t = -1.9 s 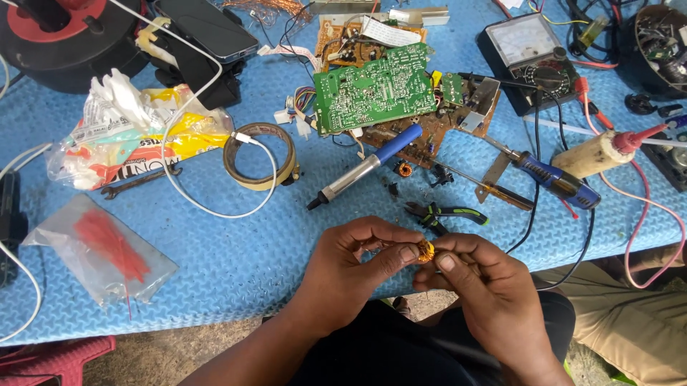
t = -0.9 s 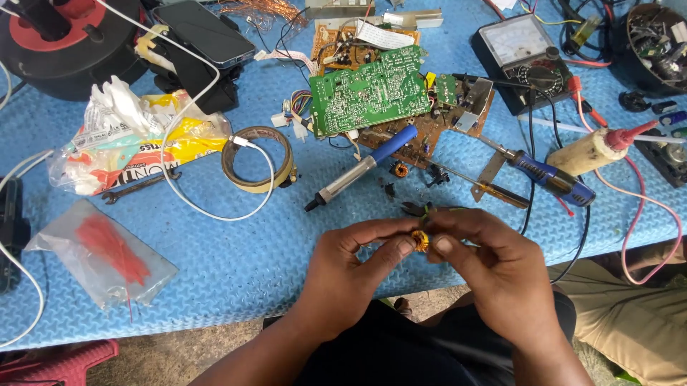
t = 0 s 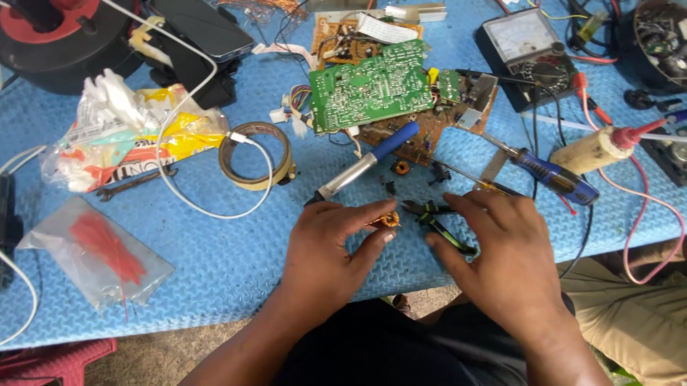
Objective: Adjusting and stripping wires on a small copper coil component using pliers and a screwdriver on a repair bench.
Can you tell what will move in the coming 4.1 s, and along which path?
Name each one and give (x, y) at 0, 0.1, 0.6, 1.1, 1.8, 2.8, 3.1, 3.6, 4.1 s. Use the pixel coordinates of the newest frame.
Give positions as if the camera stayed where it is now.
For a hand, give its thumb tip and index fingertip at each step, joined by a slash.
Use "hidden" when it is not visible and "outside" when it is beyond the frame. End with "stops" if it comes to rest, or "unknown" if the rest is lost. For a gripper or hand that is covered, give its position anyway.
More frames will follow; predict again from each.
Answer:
small yellow toroidal copper coil: (391, 220) (387, 220) (379, 211) hidden hidden (399, 211) (404, 210) (400, 209) hidden
black and green cutting pliers: (436, 217) (434, 217) (444, 224) (422, 229) (416, 231) (470, 249) (444, 236) (432, 232) (424, 230)
left hand: (390, 233)/(393, 202) (390, 232)/(390, 201) (378, 223)/(379, 195) (384, 221)/(386, 199) (383, 224)/(385, 203) (398, 217)/(403, 193) (403, 219)/(404, 195) (402, 220)/(400, 194) (399, 218)/(399, 201)
right hand: (431, 239)/(449, 195) (432, 239)/(441, 199) (445, 239)/(446, 201) (404, 242)/(424, 202) (400, 246)/(416, 205) (442, 258)/(469, 216) (420, 249)/(443, 209) (409, 244)/(433, 204) (405, 244)/(425, 204)

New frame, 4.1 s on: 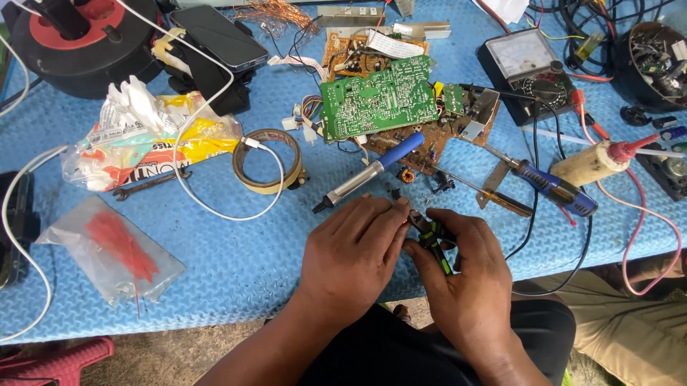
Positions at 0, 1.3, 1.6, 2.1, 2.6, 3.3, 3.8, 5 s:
small yellow toroidal copper coil: hidden (381, 193) (375, 200) (418, 231) (414, 234) (419, 236) (420, 241) (427, 242)
black and green cutting pliers: (432, 235) (452, 238) (434, 225) (440, 223) stops
left hand: (408, 222)/(408, 206) (372, 200)/(378, 187) (361, 199)/(375, 198) (402, 235)/(414, 215) (416, 248)/(430, 227) (412, 244)/(427, 232) (415, 251)/(428, 233) (423, 253)/(434, 229)
right hand: (412, 249)/(432, 210) (430, 249)/(436, 222) (411, 242)/(431, 199) (432, 243)/(432, 229) (439, 256)/(440, 250) (436, 267)/(454, 260) (454, 248)/(451, 238) (432, 257)/(432, 245)

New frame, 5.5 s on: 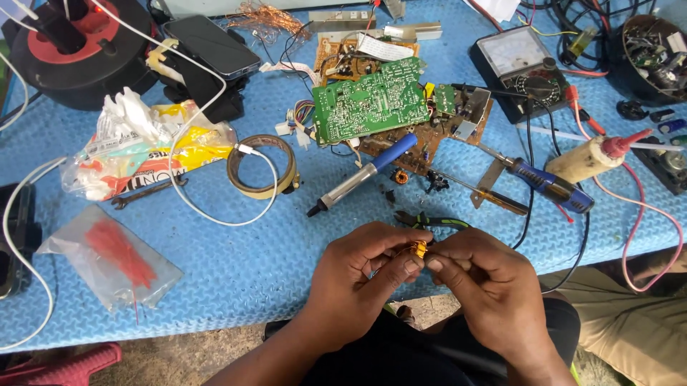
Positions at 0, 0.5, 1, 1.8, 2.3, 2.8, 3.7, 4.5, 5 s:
small yellow toroidal copper coil: (420, 249) (415, 247) (380, 234) (374, 237) (380, 235) (385, 232) (375, 233) (400, 243) (409, 255)
black and green cutting pliers: (429, 222) (429, 222) (429, 222) (411, 249) (416, 254) (425, 258) (432, 233) (437, 228) (437, 228)
left hand: (413, 260)/(428, 236) (410, 257)/(423, 236) (381, 244)/(382, 214) (382, 247)/(379, 227) (385, 249)/(380, 224) (384, 249)/(379, 224) (377, 244)/(376, 220) (391, 251)/(398, 232) (405, 262)/(415, 254)
right hand: (433, 263)/(430, 261) (421, 265)/(416, 253) (424, 265)/(442, 207) (408, 269)/(423, 234) (411, 273)/(425, 244) (448, 254)/(405, 260) (417, 254)/(427, 216) (446, 243)/(442, 235) (436, 254)/(430, 242)

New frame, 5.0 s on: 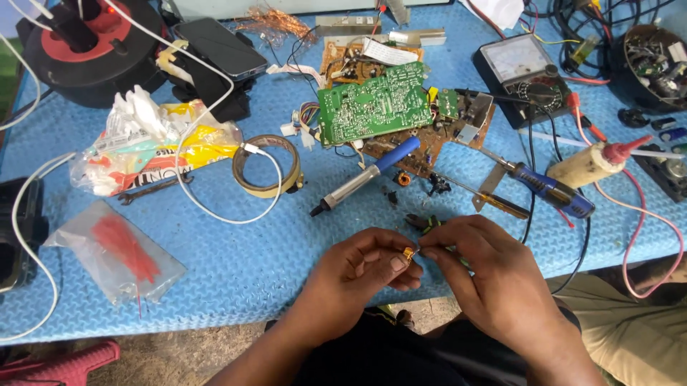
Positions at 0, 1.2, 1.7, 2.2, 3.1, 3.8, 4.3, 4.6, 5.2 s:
small yellow toroidal copper coil: (408, 254) (401, 251) (407, 263) (404, 254) (403, 263) (404, 264) (406, 265) (410, 268) (366, 219)
left hand: (404, 261)/(413, 254) (397, 268)/(395, 243) (408, 282)/(407, 255) (401, 264)/(409, 243) (400, 272)/(404, 255) (405, 279)/(404, 257) (405, 280)/(409, 254) (410, 285)/(412, 259) (367, 231)/(376, 204)
right hand: (434, 253)/(428, 242) (427, 266)/(428, 256) (424, 274)/(427, 266) (436, 278)/(434, 256) (437, 276)/(428, 262) (419, 274)/(418, 261) (430, 284)/(426, 284) (420, 286)/(420, 284) (455, 309)/(458, 290)

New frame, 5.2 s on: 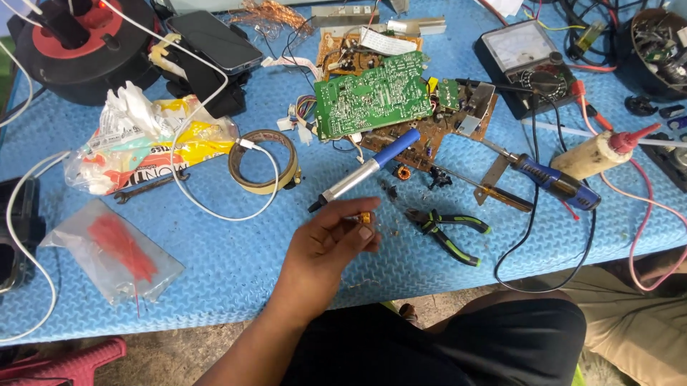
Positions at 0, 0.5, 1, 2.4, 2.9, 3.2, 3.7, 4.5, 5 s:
small yellow toroidal copper coil: (366, 218) (388, 236) (410, 259) (409, 259) (420, 281) (416, 260) (387, 231) stops
black and green cutting pliers: (438, 224) (438, 224) (438, 224) (438, 224) (438, 224) (438, 224) (435, 228) (423, 250) (419, 251)
left hand: (367, 230)/(376, 202) (390, 248)/(382, 232) (420, 274)/(396, 257) (410, 269)/(418, 252) (405, 271)/(422, 269) (412, 275)/(424, 247) (387, 246)/(387, 212) stops
right hand: (457, 310)/(460, 290) (430, 295)/(431, 253) (417, 281)/(416, 245) (420, 275)/(419, 252) (430, 295)/(428, 280) (425, 279)/(427, 261) (430, 248)/(440, 209) (419, 270)/(427, 225) (411, 271)/(421, 229)

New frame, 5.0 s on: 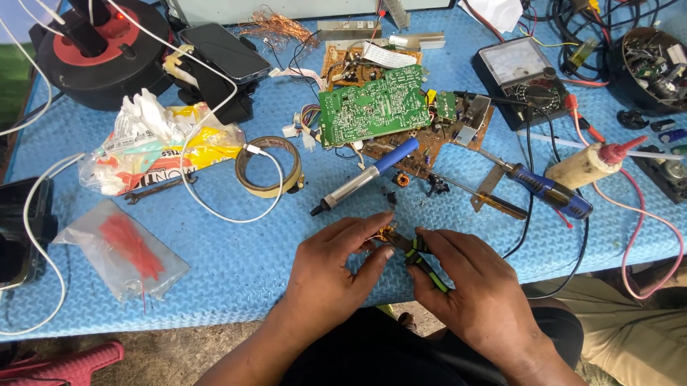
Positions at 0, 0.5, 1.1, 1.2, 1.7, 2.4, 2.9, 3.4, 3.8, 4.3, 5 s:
small yellow toroidal copper coil: (385, 233) (387, 245) (387, 242) (389, 243) (392, 246) (375, 229) (383, 236) (402, 263) (399, 253) (389, 245) (397, 259)
black and green cutting pliers: (418, 252) (422, 264) (428, 259) (425, 263) (426, 265) (449, 235) (434, 223) stops
left hand: (388, 251)/(389, 216) (395, 259)/(395, 236) (393, 255)/(392, 226) (393, 256)/(394, 227) (394, 260)/(396, 233) (374, 241)/(374, 206) (382, 246)/(379, 230) (397, 273)/(405, 251) (389, 259)/(401, 241) (373, 246)/(390, 239) (386, 265)/(405, 243)
right hand: (410, 272)/(419, 231) (415, 279)/(415, 247) (412, 275)/(421, 242) (413, 279)/(421, 243) (412, 280)/(415, 250) (436, 257)/(449, 220) (410, 252)/(419, 218) (432, 237)/(431, 230) (440, 240)/(484, 192) (416, 276)/(410, 256) (429, 261)/(418, 252)

